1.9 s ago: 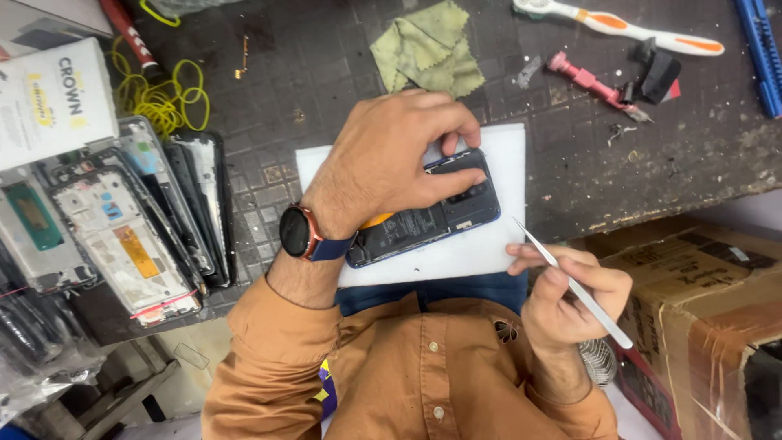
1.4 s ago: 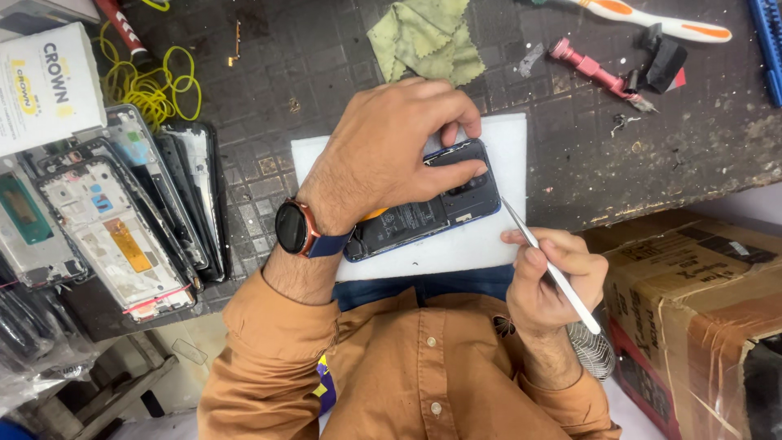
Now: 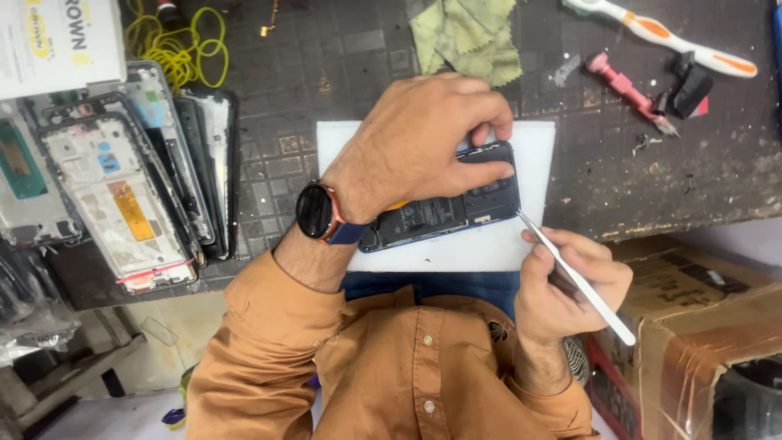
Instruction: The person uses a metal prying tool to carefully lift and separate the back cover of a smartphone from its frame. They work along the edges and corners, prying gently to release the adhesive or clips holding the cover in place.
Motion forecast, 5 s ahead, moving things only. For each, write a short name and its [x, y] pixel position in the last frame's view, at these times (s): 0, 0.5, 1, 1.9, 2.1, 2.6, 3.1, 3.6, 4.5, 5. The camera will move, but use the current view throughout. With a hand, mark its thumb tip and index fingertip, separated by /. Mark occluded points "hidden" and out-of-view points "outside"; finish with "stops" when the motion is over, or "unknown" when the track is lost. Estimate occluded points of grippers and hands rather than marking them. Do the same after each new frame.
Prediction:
metal tweezers (prying tool): [577, 279] [568, 278] [548, 278] [540, 276] [538, 273] [612, 226] [622, 196] [603, 200] [573, 200] [566, 201]
blue smartphone with exposed battery: [440, 203] [438, 204] [436, 203] [442, 204] [441, 204] [446, 216] [425, 232] [429, 232] [438, 225] [437, 224]
left hand: [500, 172]/[491, 137] [504, 172]/[490, 139] [501, 170]/[488, 141] [502, 171]/[495, 140] [502, 170]/[495, 138] [511, 173]/[507, 136] [533, 204]/[520, 193] [528, 180]/[536, 177] [490, 151]/[518, 135] [490, 144]/[517, 134]
right hand: [543, 242]/[578, 253] [543, 236]/[573, 258] [529, 236]/[552, 257] [524, 221]/[538, 243] [523, 220]/[534, 241] [548, 205]/[560, 214] [577, 193]/[607, 184] [594, 197]/[597, 193] [571, 197]/[587, 192] [563, 199]/[584, 196]

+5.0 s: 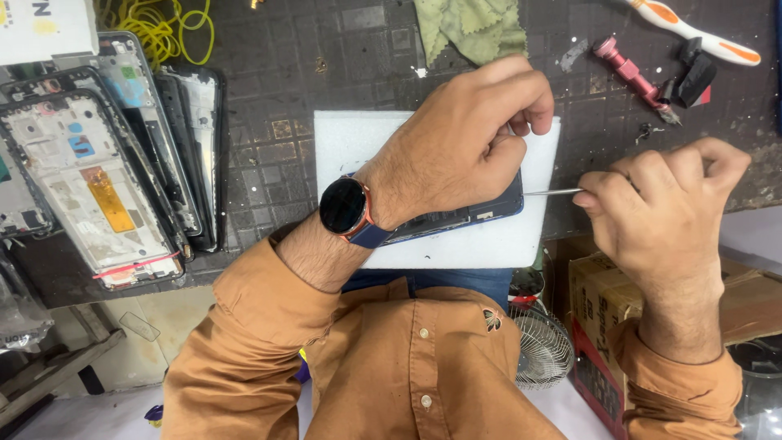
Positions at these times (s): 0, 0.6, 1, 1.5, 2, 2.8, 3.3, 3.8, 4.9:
metal tweezers (prying tool): [574, 191] [565, 194] [557, 198] [555, 195] [556, 193] [557, 193] [552, 190] [556, 191] [572, 190]
left hand: [503, 130]/[533, 120] [503, 126]/[528, 121] [504, 122]/[529, 120] [505, 118]/[528, 118] stops
right hand: [571, 189]/[593, 186] [561, 201]/[575, 184] [557, 199]/[574, 192] [547, 201]/[567, 186] [545, 193]/[568, 185] [547, 191]/[582, 190] [551, 191]/[574, 181] [552, 192]/[581, 185] [543, 191]/[576, 179]

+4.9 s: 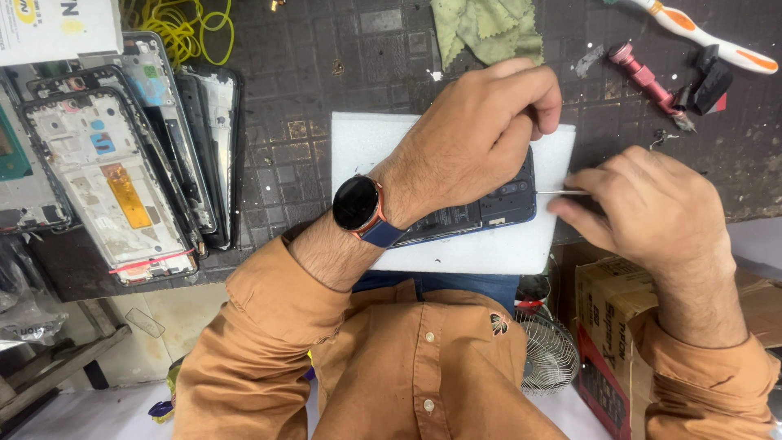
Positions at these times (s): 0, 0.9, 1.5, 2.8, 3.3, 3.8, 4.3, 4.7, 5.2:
metal tweezers (prying tool): [582, 192] [570, 188] [564, 188] [570, 185] [568, 183] [569, 187] [575, 185] [563, 181] [567, 181]

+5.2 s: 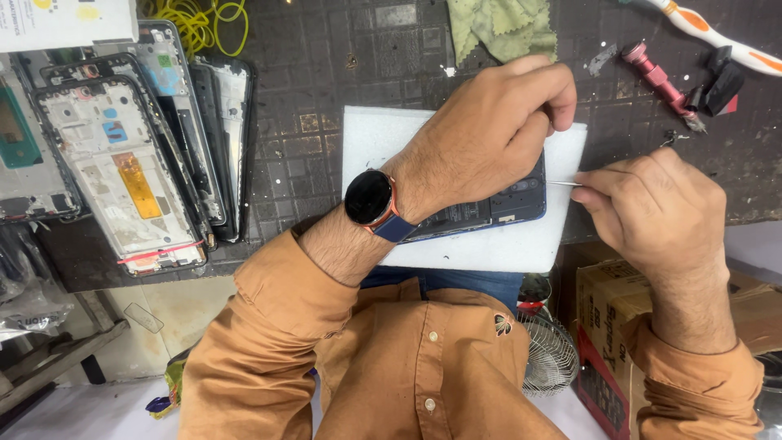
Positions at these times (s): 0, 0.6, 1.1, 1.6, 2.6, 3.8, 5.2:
metal tweezers (prying tool): [575, 183] [575, 180] [576, 181] [575, 183] [577, 185] [606, 196] [681, 186]
blue smartphone with exposed battery: [466, 209] [462, 209] [460, 209] [461, 209] [463, 210] [443, 229] [479, 191]
left hand: [531, 112]/[549, 118] [530, 111]/[545, 118] [529, 112]/[544, 118] [527, 110]/[543, 117] [531, 110]/[546, 117] [569, 190]/[564, 190] [530, 54]/outside
right hand: [570, 185]/[595, 180] [570, 178]/[586, 172] [574, 181]/[593, 175] [572, 182]/[587, 176] [567, 185]/[598, 185] [604, 194]/[631, 197] [703, 241]/[692, 258]

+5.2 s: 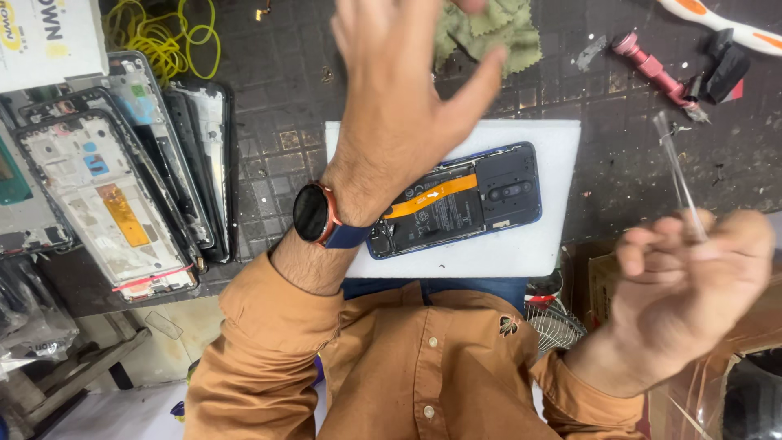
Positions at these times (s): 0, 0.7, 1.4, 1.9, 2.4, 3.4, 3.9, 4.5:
metal tweezers (prying tool): [681, 181] [680, 285] [591, 258] [575, 258] [578, 252] [606, 246] [593, 256] [592, 251]
blue smartphone with exposed battery: [455, 202] [457, 207] [454, 208] [454, 207] [454, 205] [471, 219] [457, 206] [452, 210]
left hand: [500, 53]/outside [526, 154]/[524, 134] [526, 151]/[519, 137] [524, 152]/[515, 141] [526, 153]/[514, 144] [545, 169]/[534, 149] [530, 89]/[511, 83] [524, 125]/[507, 116]
right hand: [705, 239]/[694, 258] [614, 242]/[633, 236] [554, 199]/[580, 226] [547, 194]/[571, 224] [543, 183]/[563, 215] [568, 190]/[595, 196] [557, 200]/[589, 203] [545, 188]/[572, 215]

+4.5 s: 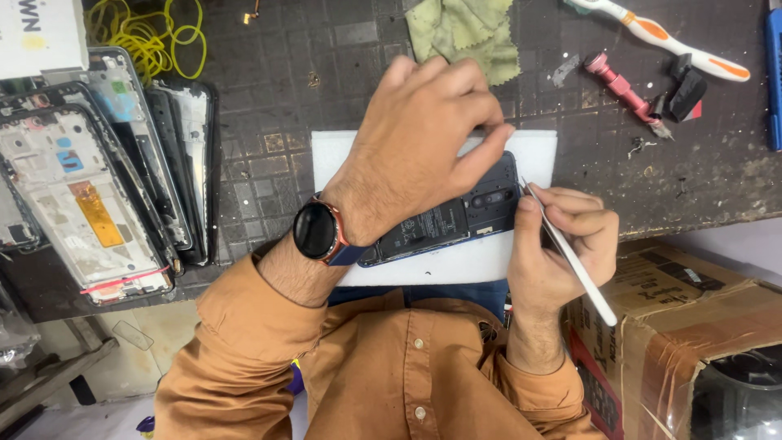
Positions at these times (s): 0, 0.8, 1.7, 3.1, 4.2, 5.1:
metal tweezers (prying tool): [571, 255] [561, 251] [624, 261] [558, 260] [545, 253] [541, 263]
left hand: [507, 135]/[491, 126] [501, 156]/[492, 143] stops
right hand: [527, 196]/[552, 221] [516, 182]/[534, 214] [555, 197]/[582, 206] [522, 201]/[539, 212] [515, 195]/[529, 200] [513, 201]/[527, 217]

